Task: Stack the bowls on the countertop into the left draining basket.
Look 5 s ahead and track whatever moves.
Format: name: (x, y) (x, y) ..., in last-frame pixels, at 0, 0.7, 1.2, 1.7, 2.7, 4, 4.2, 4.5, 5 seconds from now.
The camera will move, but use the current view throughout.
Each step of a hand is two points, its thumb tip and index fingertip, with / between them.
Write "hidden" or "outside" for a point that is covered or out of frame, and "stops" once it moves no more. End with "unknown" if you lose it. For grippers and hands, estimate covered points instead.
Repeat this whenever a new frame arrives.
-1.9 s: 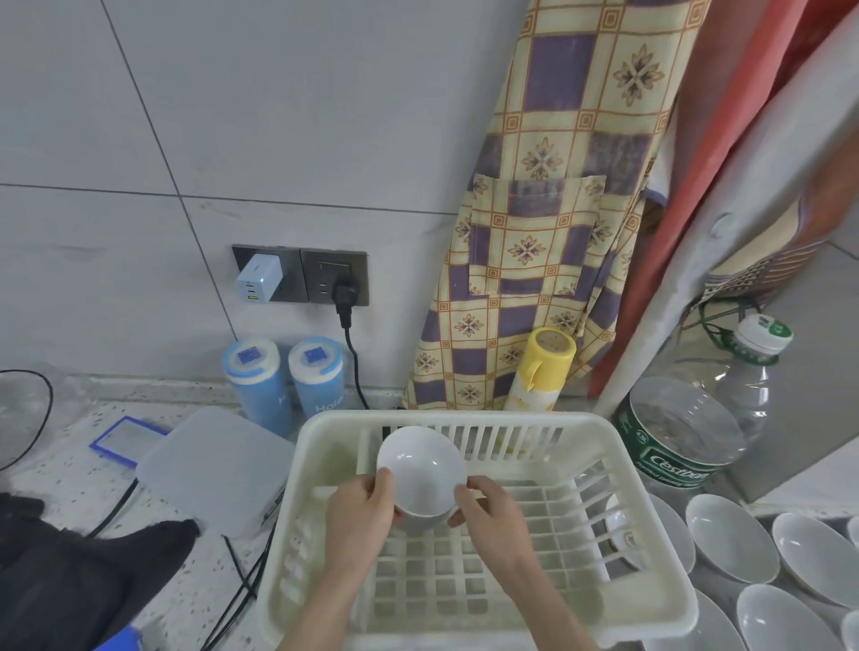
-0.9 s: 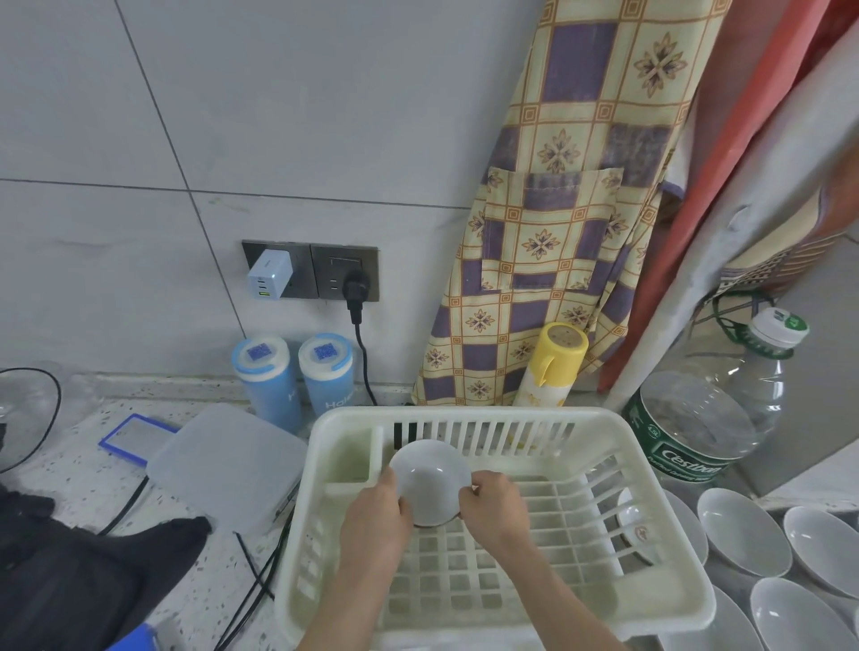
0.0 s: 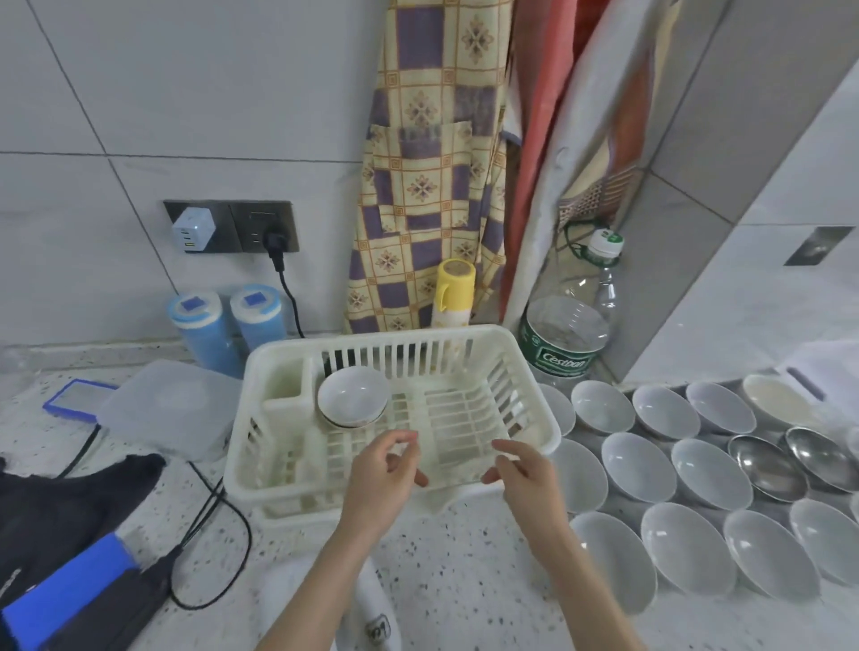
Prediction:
white ceramic bowl: (615, 560) (615, 560) (610, 563) (601, 563) (342, 419) (294, 352) (299, 353) (310, 358) (339, 371)
white ceramic bowl: (687, 548) (687, 548) (689, 547) (686, 553) (495, 395) (354, 384) (355, 385) (356, 388) (356, 408)
left hand: (416, 439)/(420, 432) (561, 581)/(552, 588) (600, 597)/(592, 590) (579, 608)/(574, 587) (317, 462)/(332, 454) (282, 386)/(291, 384) (286, 387)/(294, 385) (294, 391)/(302, 386) (315, 398)/(323, 392)
right hand: (501, 459)/(489, 440) (681, 592)/(653, 625) (710, 585)/(697, 579) (713, 589)/(704, 585) (517, 433)/(507, 435) (390, 393)/(383, 412) (387, 395)/(380, 412) (384, 397)/(376, 411) (405, 368)/(395, 375)

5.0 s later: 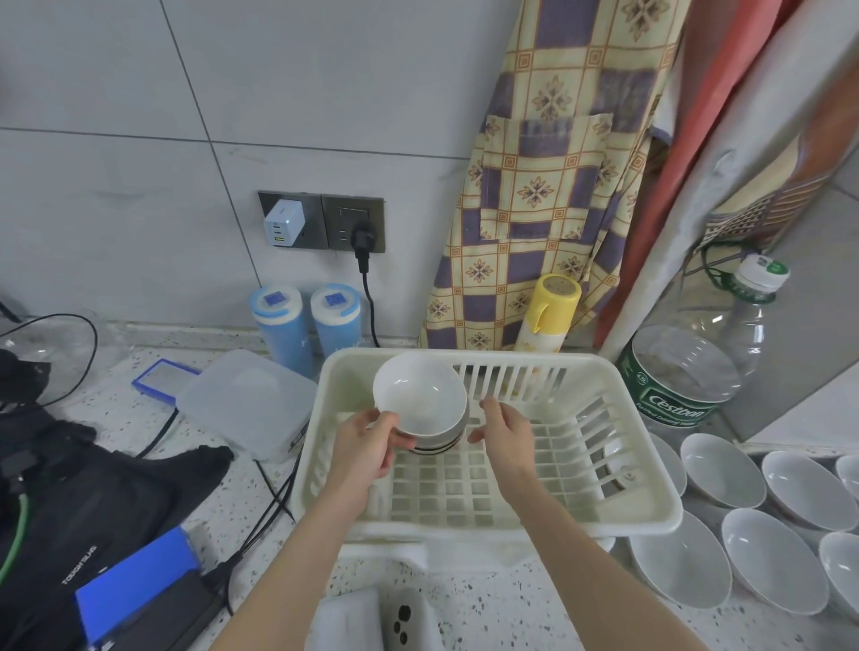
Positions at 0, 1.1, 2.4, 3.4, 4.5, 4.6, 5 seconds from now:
left hand: (391, 420)/(399, 414) (402, 417)/(391, 396) (405, 424)/(397, 405) (402, 425)/(389, 398) (686, 599)/(679, 621) (684, 598)/(673, 603) (671, 600)/(669, 586)
right hand: (491, 398)/(477, 403) (471, 409)/(460, 397) (464, 414)/(458, 399) (455, 417)/(453, 439) (787, 601)/(759, 607) (789, 607)/(760, 623) (792, 599)/(771, 604)

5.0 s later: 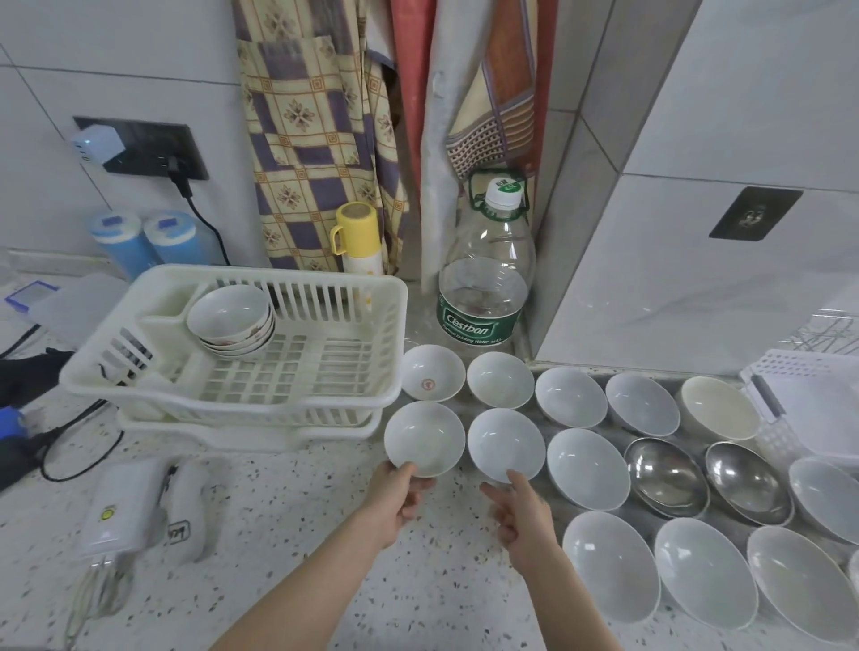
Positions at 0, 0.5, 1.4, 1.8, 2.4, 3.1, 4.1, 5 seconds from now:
white ceramic bowl: (424, 439) (412, 465) (228, 335) (204, 294) (218, 299) (247, 303) (306, 321) (310, 323)
white ceramic bowl: (506, 446) (506, 451) (335, 304) (323, 327) (322, 335) (306, 334) (311, 355) (311, 355)
left hand: (411, 473)/(417, 465) (386, 491)/(395, 489) (191, 360)/(208, 359) (180, 327)/(194, 320) (191, 330)/(201, 309) (215, 324)/(229, 317) (284, 338)/(289, 351) (292, 354)/(299, 356)
right hand: (504, 473)/(499, 481) (497, 489)/(494, 489) (353, 329)/(340, 339) (329, 350)/(337, 351) (324, 362)/(328, 359) (324, 307)/(319, 317) (341, 335)/(327, 331) (332, 337)/(342, 324)

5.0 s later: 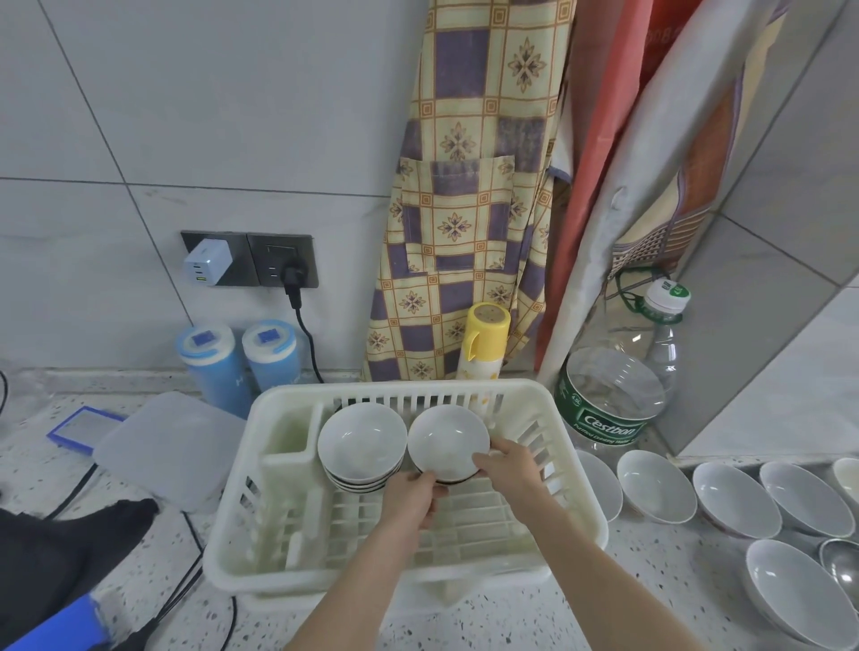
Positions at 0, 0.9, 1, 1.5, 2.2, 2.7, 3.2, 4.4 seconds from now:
white bowl with red emblem: (600, 486) (600, 486) (600, 486) (600, 486) (584, 485) (608, 523) (711, 554) (374, 441)
white ceramic bowl: (656, 486) (656, 486) (656, 486) (656, 486) (656, 485) (700, 518) (790, 482) (468, 423)
left hand: (430, 481)/(441, 483) (558, 527)/(574, 535) (604, 543)/(625, 565) (626, 548)/(625, 556) (581, 513)/(583, 515) (587, 552)/(593, 549) (673, 570)/(658, 563) (354, 477)/(367, 474)
right hand: (480, 457)/(479, 438) (655, 540)/(645, 525) (694, 557)/(684, 547) (700, 554)/(693, 556) (664, 520)/(650, 523) (702, 564)/(693, 557) (785, 528)/(779, 528) (489, 442)/(484, 436)

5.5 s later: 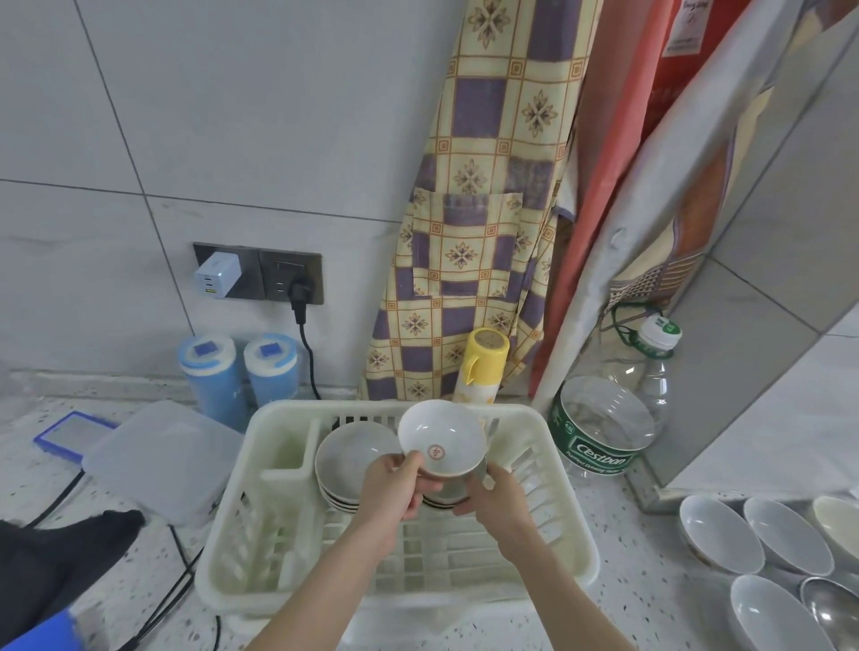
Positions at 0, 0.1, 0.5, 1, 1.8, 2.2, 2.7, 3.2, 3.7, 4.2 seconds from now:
white bowl with red emblem: (442, 438) (444, 440) (458, 446) (452, 452) (447, 458) stops
left hand: (417, 462)/(422, 465) (419, 462)/(424, 468) (439, 458)/(438, 471) (428, 499)/(425, 503) (438, 503)/(438, 505) (479, 540)/(488, 545) outside outside outside outside
right hand: (466, 467)/(471, 468) (484, 460)/(486, 459) (492, 466)/(482, 456) (491, 464)/(482, 463) (498, 478)/(498, 472) (609, 534)/(596, 512) (848, 647)/(827, 630) outside outside outside

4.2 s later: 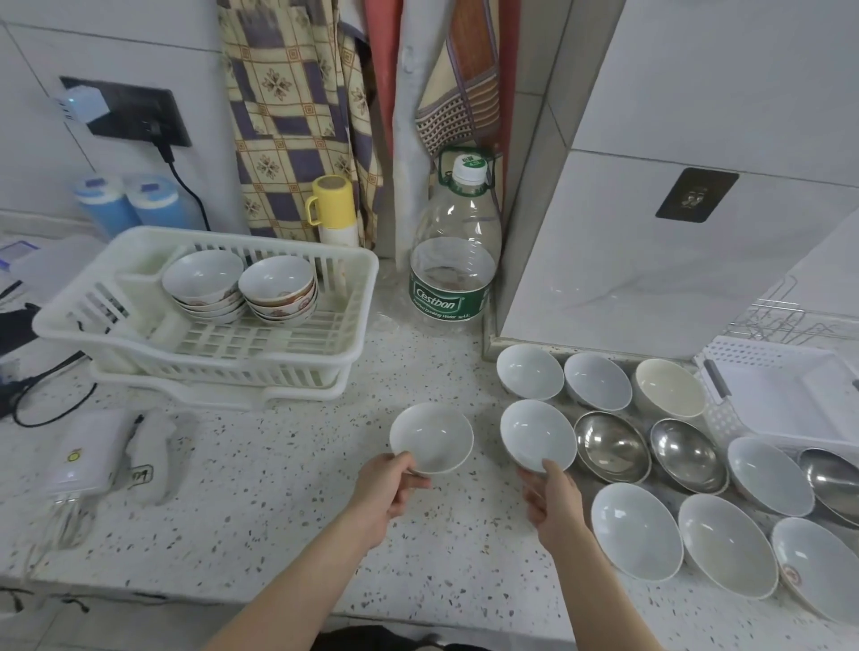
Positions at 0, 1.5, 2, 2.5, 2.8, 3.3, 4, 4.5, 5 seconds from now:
white ceramic bowl: (431, 438) (104, 251) (118, 244) (130, 252) (131, 253) (152, 265) (203, 311) (212, 328) (213, 331)
white ceramic bowl: (538, 435) (230, 305) (212, 322) (223, 341) (234, 342) (240, 343) (205, 349) hidden hidden
left hand: (410, 468)/(416, 461) (90, 280)/(103, 281) (106, 272)/(115, 269) (105, 272)/(128, 271) (105, 273)/(130, 274) (128, 286)/(137, 280) (174, 311)/(181, 322) (180, 315)/(181, 324) (184, 328)/(181, 341)
right hand: (541, 465)/(542, 464) (242, 311)/(269, 302) (245, 313)/(239, 329) (252, 339)/(257, 346) (256, 349)/(263, 350) (256, 340)/(283, 341) (245, 328)/(234, 335) (253, 333)/(260, 351) (257, 341)/(248, 343)

